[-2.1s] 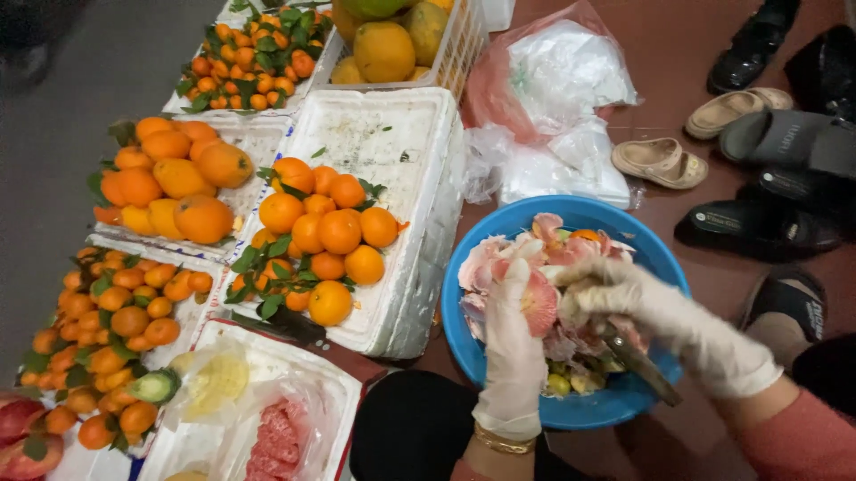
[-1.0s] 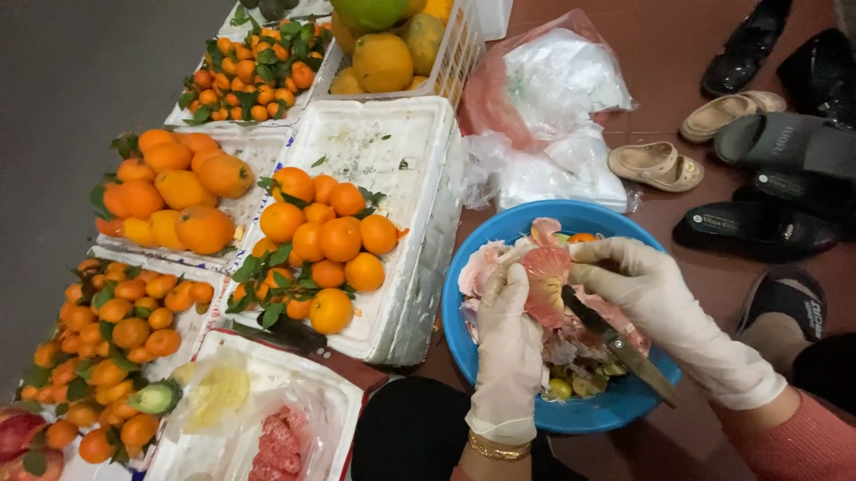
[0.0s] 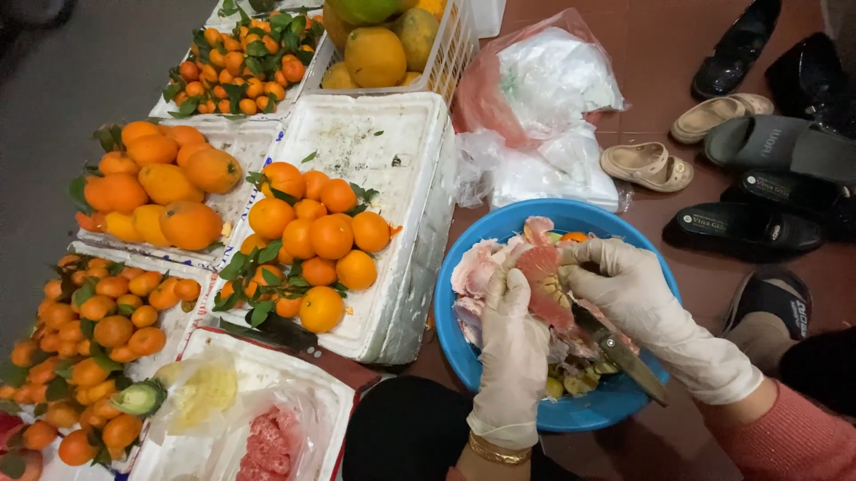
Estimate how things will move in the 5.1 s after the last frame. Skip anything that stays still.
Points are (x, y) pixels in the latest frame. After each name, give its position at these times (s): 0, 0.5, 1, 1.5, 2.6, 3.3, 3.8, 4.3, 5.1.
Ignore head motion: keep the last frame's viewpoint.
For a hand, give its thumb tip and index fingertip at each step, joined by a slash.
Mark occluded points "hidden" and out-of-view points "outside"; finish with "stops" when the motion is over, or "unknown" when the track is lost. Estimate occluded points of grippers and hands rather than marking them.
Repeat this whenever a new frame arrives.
pink pomelo segment: (546, 285) (548, 285) (553, 288) (550, 294) (525, 287) (510, 289) (521, 294) (525, 299) (526, 299)
left hand: (515, 273)/(517, 245) (516, 274)/(521, 246) (523, 281)/(528, 249) (528, 280)/(539, 253) (499, 276)/(505, 240) (473, 269)/(484, 244) (516, 289)/(499, 244) (511, 265)/(517, 240) (503, 266)/(522, 244)
right hand: (569, 278)/(560, 261) (571, 275)/(562, 251) (579, 274)/(563, 249) (575, 275)/(568, 267) (576, 269)/(558, 267) (522, 320)/(522, 314) (561, 286)/(556, 275) (598, 269)/(561, 202) (620, 299)/(589, 298)

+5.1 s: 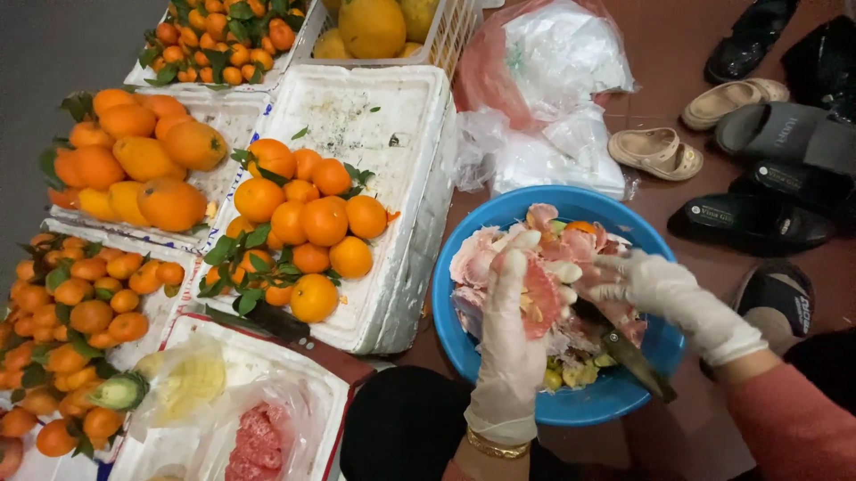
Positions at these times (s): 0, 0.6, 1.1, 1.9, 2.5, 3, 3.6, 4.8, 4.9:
pink pomelo segment: (538, 294) (520, 274) (533, 268) (545, 272) (548, 277) (543, 275) (545, 269) (532, 275) (530, 275)
left hand: (514, 259)/(533, 234) (462, 247)/(496, 227) (499, 252)/(506, 224) (522, 258)/(525, 238) (528, 253)/(520, 238) (523, 251)/(513, 234) (556, 257)/(526, 230) (506, 257)/(512, 233) (498, 257)/(510, 230)
right hand: (625, 289)/(593, 287) (552, 297)/(545, 284) (545, 269)/(542, 256) (561, 270)/(562, 261) (553, 266)/(555, 254) (552, 270)/(555, 262) (554, 267)/(559, 259) (568, 270)/(566, 251) (573, 264)/(573, 260)

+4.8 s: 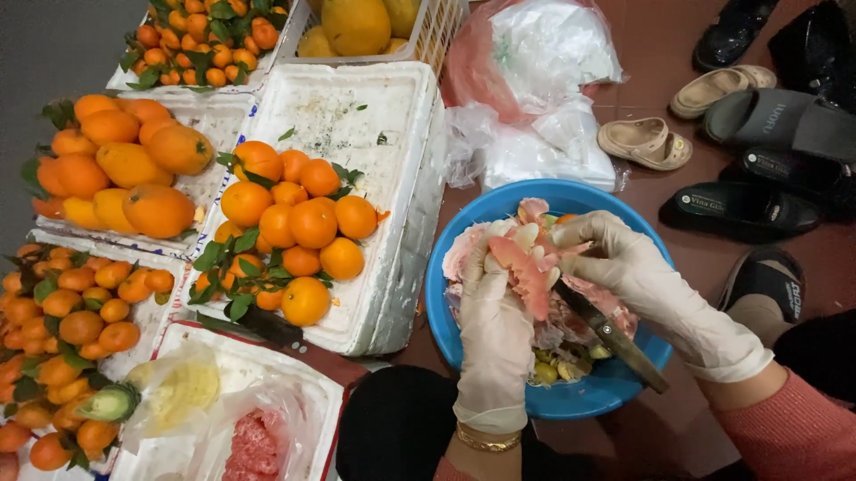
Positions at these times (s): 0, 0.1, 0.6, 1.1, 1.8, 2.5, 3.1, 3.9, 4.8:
pink pomelo segment: (523, 274) (520, 274) (524, 273) (513, 291) (470, 285) (451, 254) (466, 240) (483, 231) (500, 233)
dark-bladed knife: (609, 333) (609, 333) (609, 333) (602, 331) (579, 322) (555, 354) (581, 335) (545, 303) (527, 276)
left hand: (496, 256)/(501, 232) (487, 257)/(499, 229) (516, 269)/(504, 224) (475, 253)/(492, 235) (413, 251)/(439, 221) (391, 215)/(440, 198) (416, 199)/(459, 186) (443, 196)/(482, 181) (468, 187)/(495, 188)
right hand: (559, 267)/(556, 248) (564, 262)/(564, 257) (568, 272)/(568, 263) (575, 324)/(569, 276) (573, 295)/(563, 279) (585, 361)/(541, 240) (570, 349)/(543, 244) (551, 341)/(528, 238) (569, 302)/(537, 249)

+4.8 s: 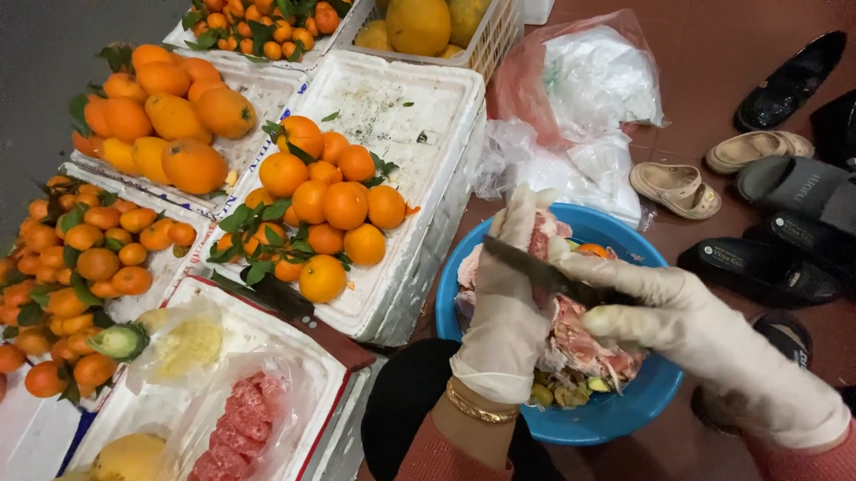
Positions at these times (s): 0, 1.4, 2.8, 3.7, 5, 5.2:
pink pomelo segment: (539, 247) (557, 254) (571, 253) (559, 256) (559, 260) (562, 263)
dark-bladed knife: (578, 290) (589, 300) (613, 321) (598, 314) (596, 317) (583, 300)
left hand: (517, 197)/(542, 204) (537, 220)/(554, 200) (547, 214)/(575, 195) (532, 220)/(556, 198) (567, 237)/(597, 232) (575, 247)/(605, 240)
right hand: (593, 328)/(568, 271) (583, 350)/(574, 252) (603, 375)/(588, 251) (583, 357)/(578, 239) (586, 363)/(583, 244) (571, 348)/(581, 236)

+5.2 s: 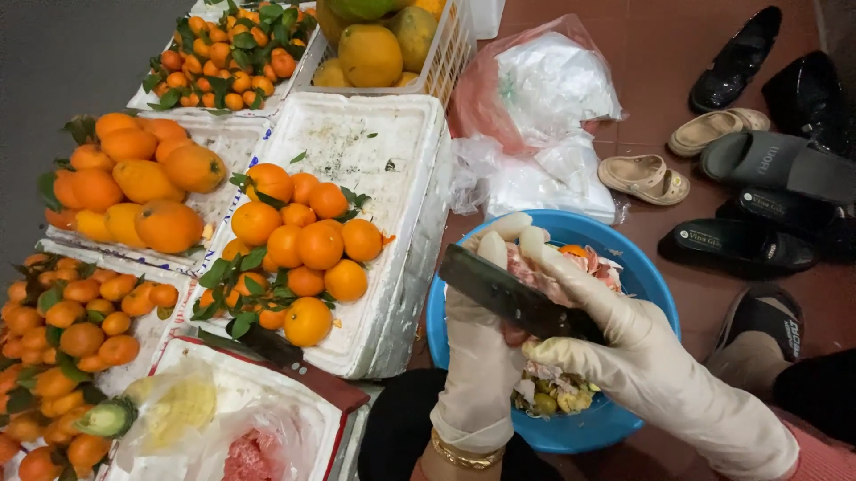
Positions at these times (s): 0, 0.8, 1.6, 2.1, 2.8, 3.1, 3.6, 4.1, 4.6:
pink pomelo segment: (518, 287) (512, 289) (520, 326) (527, 327) (524, 332) (529, 329) (535, 326) (521, 323) (532, 331)
dark-bladed knife: (548, 318) (557, 329) (558, 330) (596, 314) (573, 337) (563, 330) (607, 323) (583, 329) (608, 321)
left hand: (525, 271)/(557, 258) (517, 269)/(547, 255) (514, 278)/(540, 260) (538, 283)/(551, 244) (523, 279)/(547, 262) (522, 277)/(551, 261) (534, 273)/(554, 235) (532, 283)/(548, 258) (528, 287)/(532, 284)
right hand: (544, 368)/(537, 254) (555, 380)/(534, 258) (567, 375)/(543, 281) (629, 329)/(565, 330) (588, 375)/(549, 286) (575, 369)/(546, 294) (633, 331)/(587, 325) (594, 371)/(554, 281) (630, 352)/(580, 302)

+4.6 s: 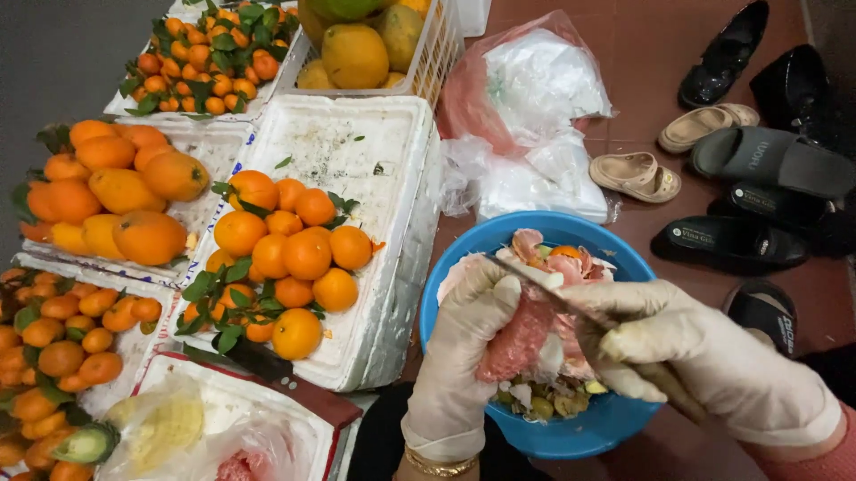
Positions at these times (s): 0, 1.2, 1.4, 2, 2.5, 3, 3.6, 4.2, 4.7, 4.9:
pink pomelo segment: (519, 334) (478, 277) (460, 274) (388, 310) (252, 433) (228, 441) (238, 423) (211, 460) (224, 446) (224, 446)
dark-bladed knife: (595, 321) (583, 349) stops
left hand: (513, 289)/(517, 286) (435, 255)/(450, 240) (406, 259)/(422, 238) (314, 355)/(323, 329) outside outside outside outside outside/(248, 477) (383, 349)/(382, 328)
right hand: (618, 351)/(566, 302) (579, 328)/(580, 286) (584, 289)/(564, 280) (383, 385)/(345, 308) (261, 463)/(223, 432) (204, 479)/(191, 470) (219, 462)/(197, 437) outside/(166, 475) (512, 295)/(505, 260) (569, 326)/(568, 274)

